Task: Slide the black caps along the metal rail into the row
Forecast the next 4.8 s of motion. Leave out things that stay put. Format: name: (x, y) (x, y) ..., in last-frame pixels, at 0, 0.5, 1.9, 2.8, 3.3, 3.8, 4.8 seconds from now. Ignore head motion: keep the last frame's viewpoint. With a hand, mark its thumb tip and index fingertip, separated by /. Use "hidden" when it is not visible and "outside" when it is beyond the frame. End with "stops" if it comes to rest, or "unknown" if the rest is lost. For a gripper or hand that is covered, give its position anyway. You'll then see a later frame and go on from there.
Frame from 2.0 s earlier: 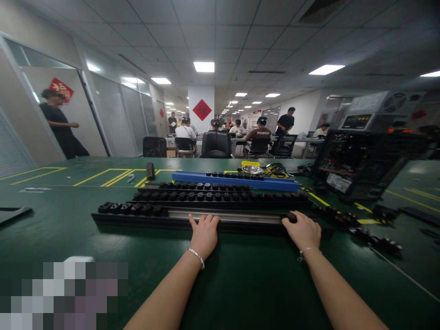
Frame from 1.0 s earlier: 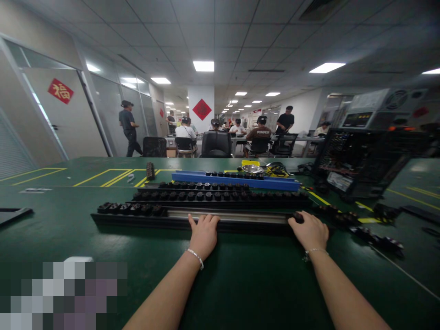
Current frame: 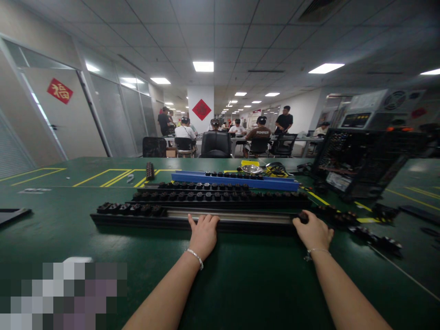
black round cap: (304, 217) (306, 217) (310, 218) (313, 218) (314, 218) (317, 218) (324, 219)

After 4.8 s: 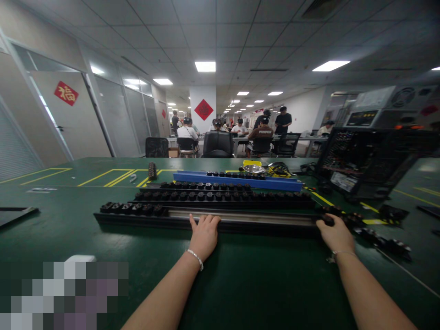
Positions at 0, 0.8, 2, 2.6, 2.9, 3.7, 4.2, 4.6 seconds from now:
left hand: (215, 226)/(221, 221) (214, 225)/(221, 221) (214, 226)/(221, 221) (217, 226)/(222, 221) (217, 226)/(222, 221) (178, 211)/(170, 204) (164, 210)/(155, 204) (164, 210)/(160, 205)

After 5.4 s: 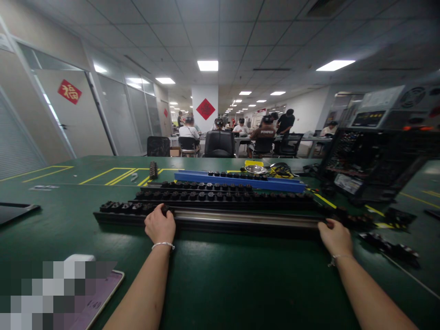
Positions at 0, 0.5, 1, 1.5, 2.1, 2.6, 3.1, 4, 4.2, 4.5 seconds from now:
black round cap: (165, 210) (166, 210) (168, 211) (169, 211) (171, 211) (172, 212) (173, 211) (176, 212) stops
left hand: (167, 210)/(163, 205) (170, 210)/(163, 206) (172, 211)/(165, 206) (173, 211)/(166, 206) (175, 212)/(168, 206) (176, 211)/(170, 206) (177, 211)/(171, 206) (180, 212)/(174, 206) stops

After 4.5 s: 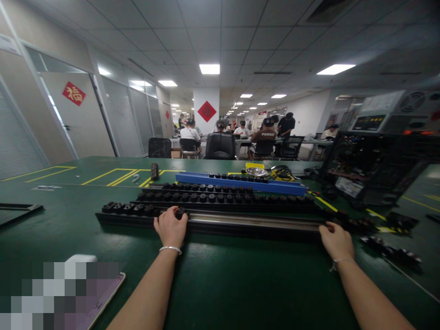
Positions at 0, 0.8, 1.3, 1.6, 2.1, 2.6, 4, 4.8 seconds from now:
black round cap: (179, 214) (181, 214) (182, 213) (182, 213) (184, 213) (186, 213) (189, 213) (193, 213)
left hand: (183, 214)/(178, 208) (185, 214)/(180, 209) (185, 214)/(180, 209) (186, 214)/(181, 209) (188, 214)/(183, 209) (189, 214)/(184, 209) (192, 214)/(187, 209) (196, 214)/(190, 210)

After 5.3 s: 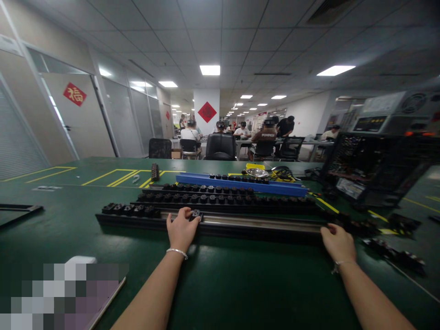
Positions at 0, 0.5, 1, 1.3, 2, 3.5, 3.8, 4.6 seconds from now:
black round cap: (196, 214) (199, 215) (199, 215) (200, 215) (200, 215) (205, 215) (206, 215) (211, 216)
left hand: (198, 216)/(192, 211) (199, 216)/(195, 212) (200, 217)/(196, 213) (201, 217)/(196, 214) (204, 218)/(198, 210) (209, 220)/(203, 211) (210, 220)/(204, 211) (214, 222)/(209, 213)

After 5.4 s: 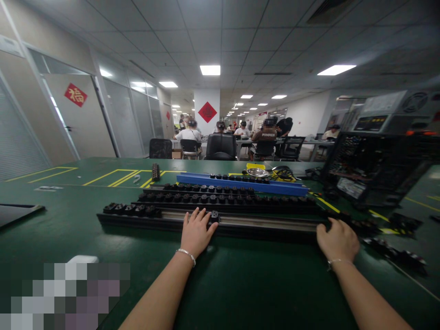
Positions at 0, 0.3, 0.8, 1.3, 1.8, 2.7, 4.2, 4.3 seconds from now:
black round cap: (214, 216) (215, 216) (217, 216) (219, 217) (221, 217) (226, 218) (232, 217) (232, 217)
left hand: (216, 223)/(211, 214) (217, 223)/(212, 214) (218, 224)/(213, 214) (221, 225)/(215, 214) (222, 225)/(216, 214) (224, 229)/(221, 215) unknown
right hand: (321, 224)/(326, 219) (292, 222)/(290, 214) (286, 223)/(282, 217) (268, 227)/(263, 220) (237, 221)/(237, 211) (224, 219)/(227, 215) (230, 219)/(232, 215) (231, 219)/(232, 215)

